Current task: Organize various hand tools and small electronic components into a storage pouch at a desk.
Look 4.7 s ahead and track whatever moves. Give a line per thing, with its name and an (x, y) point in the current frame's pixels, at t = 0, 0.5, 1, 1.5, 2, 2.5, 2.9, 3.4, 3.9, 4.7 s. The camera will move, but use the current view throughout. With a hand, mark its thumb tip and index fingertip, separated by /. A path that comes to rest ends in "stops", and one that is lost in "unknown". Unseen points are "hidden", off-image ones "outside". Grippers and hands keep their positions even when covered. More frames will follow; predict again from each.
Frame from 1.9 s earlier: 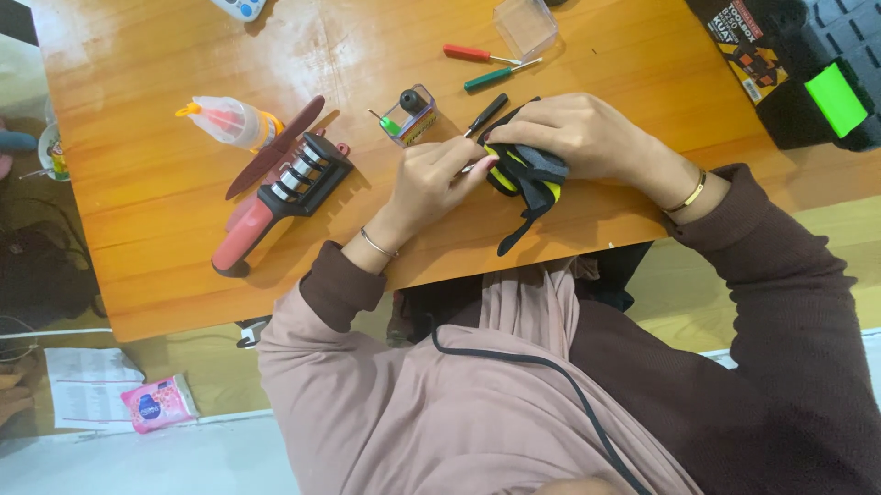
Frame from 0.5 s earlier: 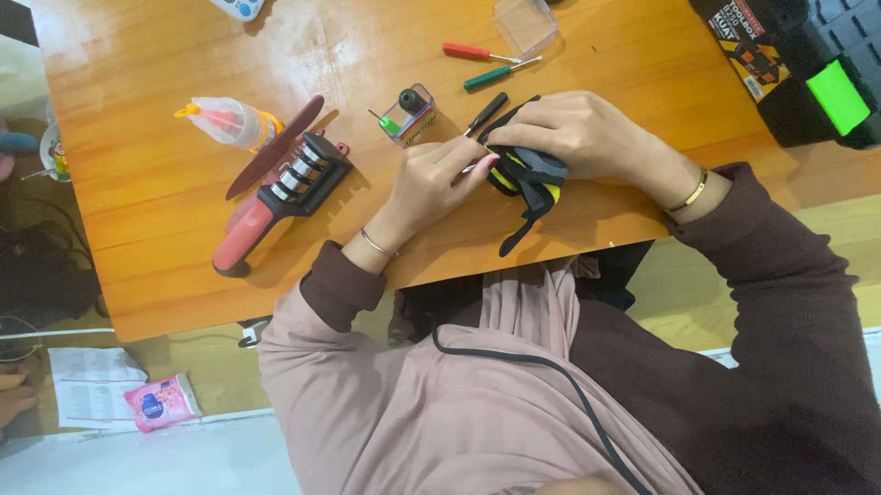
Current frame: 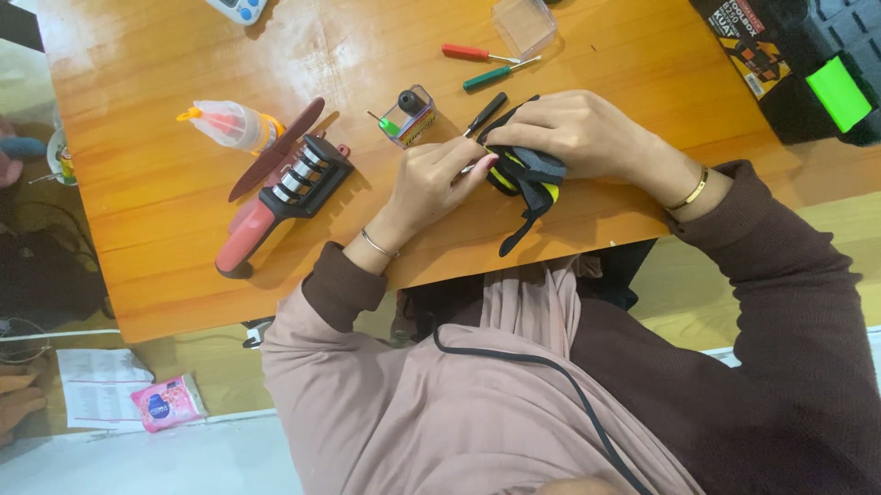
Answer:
small yellow screwdriver: (487, 153) (488, 153) (488, 153) (488, 154) (487, 153) (487, 154) (487, 153) hidden hidden (454, 123)
left hand: (492, 158)/(480, 157) (493, 158)/(479, 159) (493, 159)/(479, 160) (493, 160)/(479, 159) (493, 160)/(479, 159) (493, 159)/(481, 157) (492, 160)/(481, 156) (492, 156)/(480, 154) (492, 154)/(481, 147) (417, 134)/(425, 147)
right hand: (519, 154)/(494, 137) (520, 155)/(495, 137) (519, 156)/(493, 136) (520, 155)/(495, 137) (519, 155)/(494, 138) (519, 154)/(494, 136) (519, 155)/(494, 137) (519, 153)/(491, 136) (519, 151)/(489, 134) (528, 131)/(505, 116)

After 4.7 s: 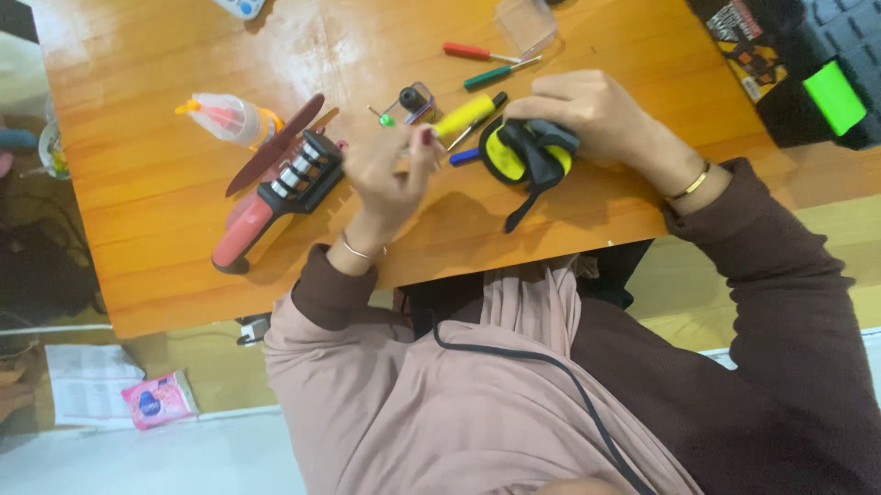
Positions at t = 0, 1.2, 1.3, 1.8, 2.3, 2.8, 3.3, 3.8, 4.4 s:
grey and yellow cloth with black trim: (530, 150) (524, 153) (524, 153) (525, 153) (524, 154) (523, 155) (610, 73) (604, 74) (596, 82)
small yellow screwdriver: (461, 117) (386, 106) (388, 107) hidden hidden hidden (366, 107) (374, 105) (381, 103)
left hand: (424, 127)/(431, 140) (379, 68)/(355, 94) (382, 71)/(357, 93) (388, 95)/(366, 67) (374, 117)/(369, 84) (376, 105)/(369, 79) (346, 92)/(326, 84) (369, 94)/(358, 91) (360, 74)/(350, 69)
right hand: (534, 128)/(511, 112) (521, 135)/(502, 120) (522, 135)/(502, 120) (523, 135)/(504, 120) (522, 137)/(502, 121) (521, 138)/(501, 121) (597, 57)/(593, 46) (651, 2)/(636, 25) (622, 22)/(619, 20)

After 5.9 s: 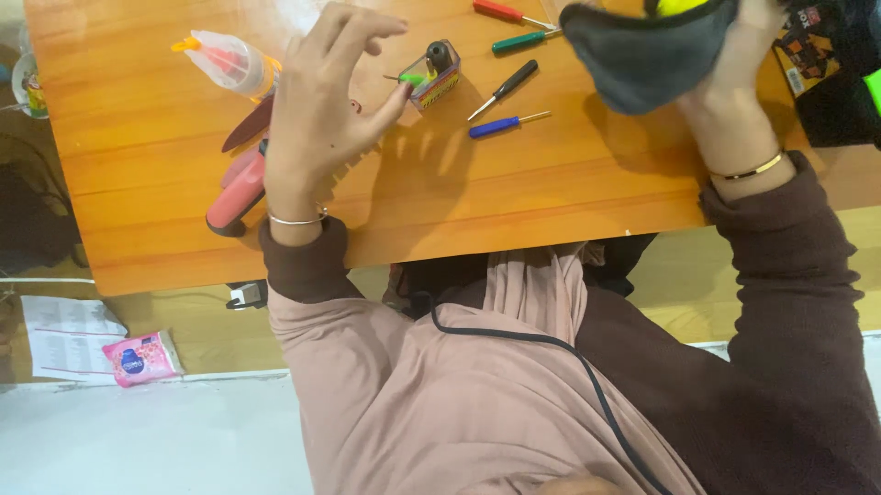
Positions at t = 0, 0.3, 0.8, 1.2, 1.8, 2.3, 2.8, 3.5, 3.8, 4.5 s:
grey and yellow cloth with black trim: (652, 49) (677, 39) (664, 47) (653, 44) (654, 43) (640, 46) (648, 70) (613, 90) (599, 107) (600, 105)
small red screwdriver: (507, 12) (507, 12) (507, 12) (507, 12) (548, 56) (573, 84) (542, 96) (543, 103) (537, 114) (532, 103)
left hand: (404, 78)/(394, 33) (404, 73)/(403, 49) (410, 61)/(401, 26) (413, 59)/(403, 21) (546, 56)/(555, 18) (548, 95)/(547, 82) (523, 116)/(538, 91) (519, 121)/(527, 103) (521, 131)/(535, 110) (517, 122)/(518, 98)
right hand: outside outside outside (723, 83)/(720, 61) outside outside (666, 4)/outside (578, 73)/(583, 63) (567, 96)/(566, 77) (582, 65)/(598, 38)

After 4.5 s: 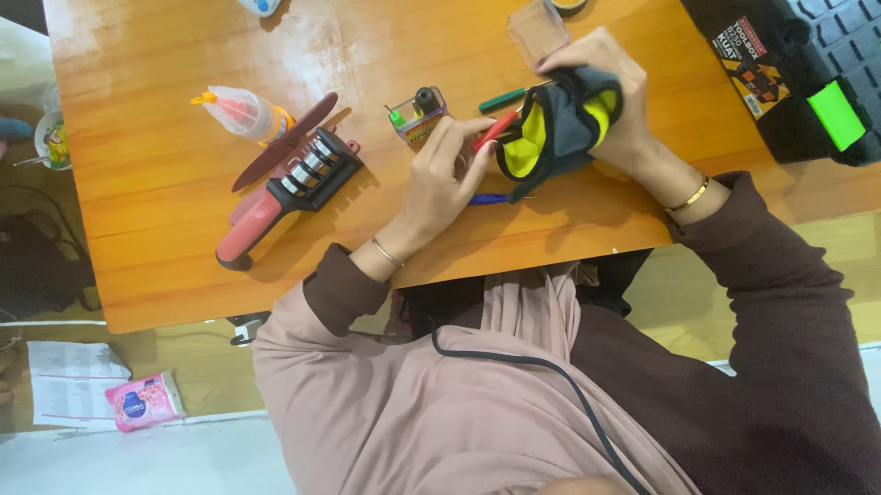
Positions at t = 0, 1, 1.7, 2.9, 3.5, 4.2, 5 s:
grey and yellow cloth with black trim: (559, 127) (540, 171) (539, 175) (542, 177) (543, 174) (542, 165) (559, 151)
small red screwdriver: (498, 128) (505, 159) (500, 160) (517, 156) (508, 150) (495, 141) (511, 143)
left hand: (487, 145)/(486, 124) (507, 164)/(501, 146) (498, 165)/(492, 152) (507, 173)/(512, 163) (495, 160)/(490, 150) (487, 154)/(478, 132) (492, 150)/(497, 133)
right hand: (540, 92)/(550, 69) (519, 167)/(506, 141) (521, 166)/(509, 146) (525, 167)/(510, 146) (525, 161)/(507, 135) (530, 153)/(525, 123) (537, 140)/(557, 91)

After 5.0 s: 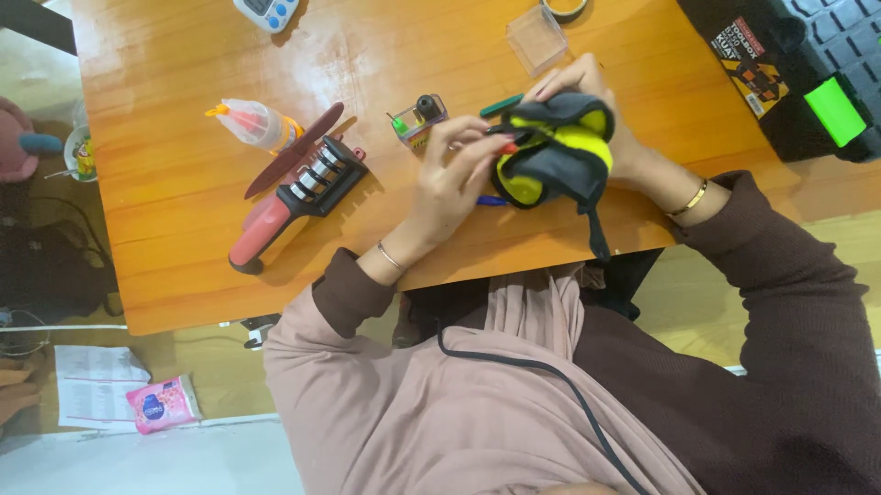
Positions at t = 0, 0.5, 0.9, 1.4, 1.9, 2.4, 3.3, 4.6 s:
grey and yellow cloth with black trim: (555, 154) (542, 161) (540, 159) (536, 164) (544, 158) (541, 166) stops
left hand: (488, 154)/(492, 137) (489, 155)/(483, 125) (484, 148)/(483, 137) (483, 147)/(478, 128) (492, 158)/(489, 150) (491, 158)/(488, 151) (493, 162)/(491, 157) (495, 162)/(489, 160)
right hand: (532, 143)/(551, 95) (529, 152)/(530, 122) (528, 148)/(530, 115) (526, 161)/(526, 125) (530, 148)/(532, 121) (526, 163)/(524, 132) (524, 165)/(522, 138) (522, 177)/(515, 144)

